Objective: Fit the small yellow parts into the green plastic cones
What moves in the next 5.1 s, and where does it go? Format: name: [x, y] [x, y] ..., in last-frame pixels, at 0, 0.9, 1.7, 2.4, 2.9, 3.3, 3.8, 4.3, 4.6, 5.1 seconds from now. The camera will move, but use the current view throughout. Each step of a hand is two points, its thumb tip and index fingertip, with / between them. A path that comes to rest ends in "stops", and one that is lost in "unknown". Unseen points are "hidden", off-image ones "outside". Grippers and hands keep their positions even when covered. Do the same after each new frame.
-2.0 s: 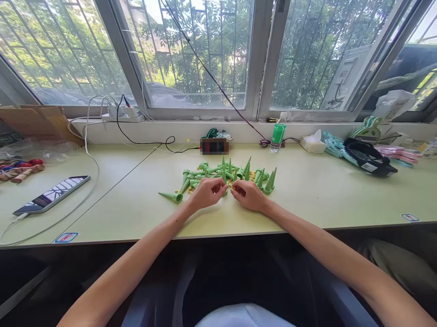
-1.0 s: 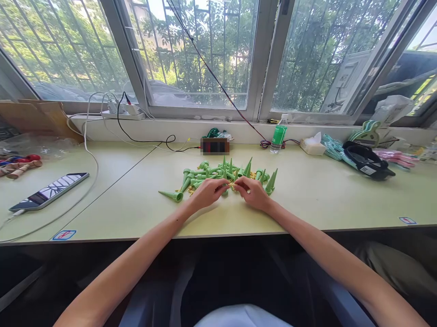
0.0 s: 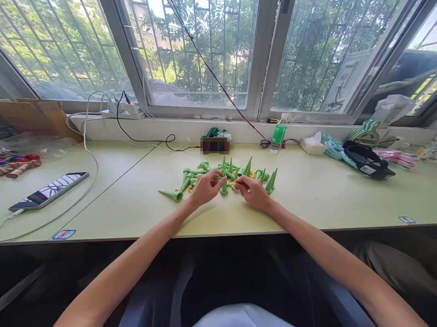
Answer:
left hand: [226, 179]/[222, 179] [227, 180]/[220, 185] [226, 183]/[223, 182] [229, 184]/[216, 187] [224, 186]/[220, 188] [226, 183]/[217, 188] [227, 185]/[216, 189] [227, 188]/[218, 192] [226, 185]/[223, 188] [229, 184]/[227, 187]

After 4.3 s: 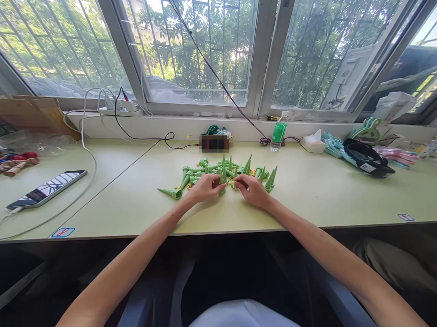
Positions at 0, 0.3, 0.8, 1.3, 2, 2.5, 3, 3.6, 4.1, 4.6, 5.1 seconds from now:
green plastic cone: [223, 182] [223, 182] [225, 183] [225, 184] [225, 183] [225, 183] [225, 183] [227, 185] [228, 185] [230, 184] [233, 181]
left hand: [226, 186]/[218, 190] [226, 183]/[222, 187] [229, 182]/[226, 185] [231, 182]/[228, 186] [229, 180]/[226, 184] [229, 179]/[225, 186] [231, 182]/[227, 187] [233, 186]/[225, 192] [234, 187]/[228, 191] [234, 188]/[232, 188] [231, 177]/[229, 199]
right hand: [235, 183]/[235, 186] [235, 183]/[235, 186] [235, 184]/[235, 187] [235, 185]/[235, 188] [233, 187]/[232, 181] [232, 188]/[230, 184] [231, 188]/[231, 187] [233, 186]/[237, 193] [234, 184]/[240, 193] [235, 182]/[241, 191] [239, 178]/[245, 188]

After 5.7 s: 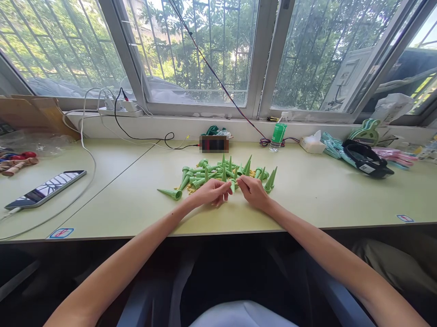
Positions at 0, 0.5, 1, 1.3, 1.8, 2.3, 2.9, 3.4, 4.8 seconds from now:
left hand: [233, 183]/[229, 198] [235, 191]/[225, 194] [227, 174]/[229, 197] [227, 175]/[231, 204] [226, 175]/[235, 201] [229, 179]/[228, 193] [234, 189]/[230, 177] [227, 174]/[227, 203] [232, 186]/[229, 180]

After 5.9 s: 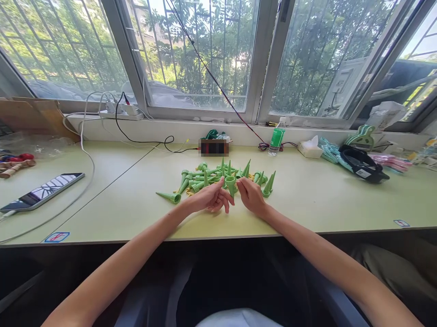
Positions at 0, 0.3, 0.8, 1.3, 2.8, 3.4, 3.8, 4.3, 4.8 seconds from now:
left hand: [226, 177]/[233, 207] [226, 179]/[236, 202] [228, 180]/[233, 197] [232, 189]/[229, 190] [228, 184]/[229, 210] [231, 186]/[228, 202] [233, 196]/[224, 196] [234, 193]/[226, 192] [232, 190]/[230, 185]

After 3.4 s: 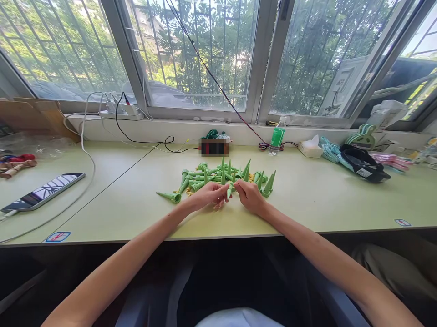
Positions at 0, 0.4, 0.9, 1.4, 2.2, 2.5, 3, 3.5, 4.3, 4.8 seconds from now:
left hand: [232, 186]/[228, 201] [234, 195]/[225, 196] [234, 193]/[226, 192] [232, 189]/[230, 184] [231, 187]/[225, 199] [234, 195]/[227, 195] [233, 190]/[229, 185] [230, 182]/[230, 203] [232, 191]/[228, 187] [231, 190]/[231, 182]

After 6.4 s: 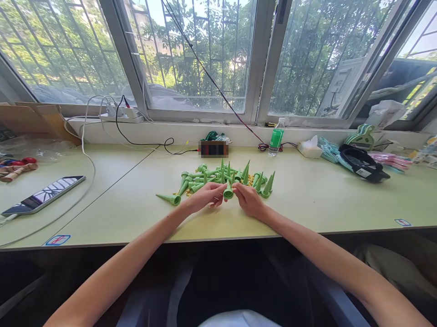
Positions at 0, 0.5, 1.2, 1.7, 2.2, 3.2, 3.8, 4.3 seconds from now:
green plastic cone: [228, 190] [226, 185] [222, 177] [216, 178] [218, 178] [221, 181] [224, 183] [224, 184]
left hand: [228, 186]/[225, 199] [232, 191]/[222, 195] [223, 186]/[225, 182] [219, 183]/[220, 178] [219, 183]/[222, 174] [221, 176]/[222, 196] [224, 179]/[223, 194] [224, 181]/[223, 193]
right hand: [234, 190]/[233, 195] [232, 189]/[231, 192] [227, 184]/[226, 187] [218, 183]/[219, 187] [221, 183]/[221, 186] [226, 180]/[226, 184] [230, 185]/[229, 186] [230, 183]/[229, 184]

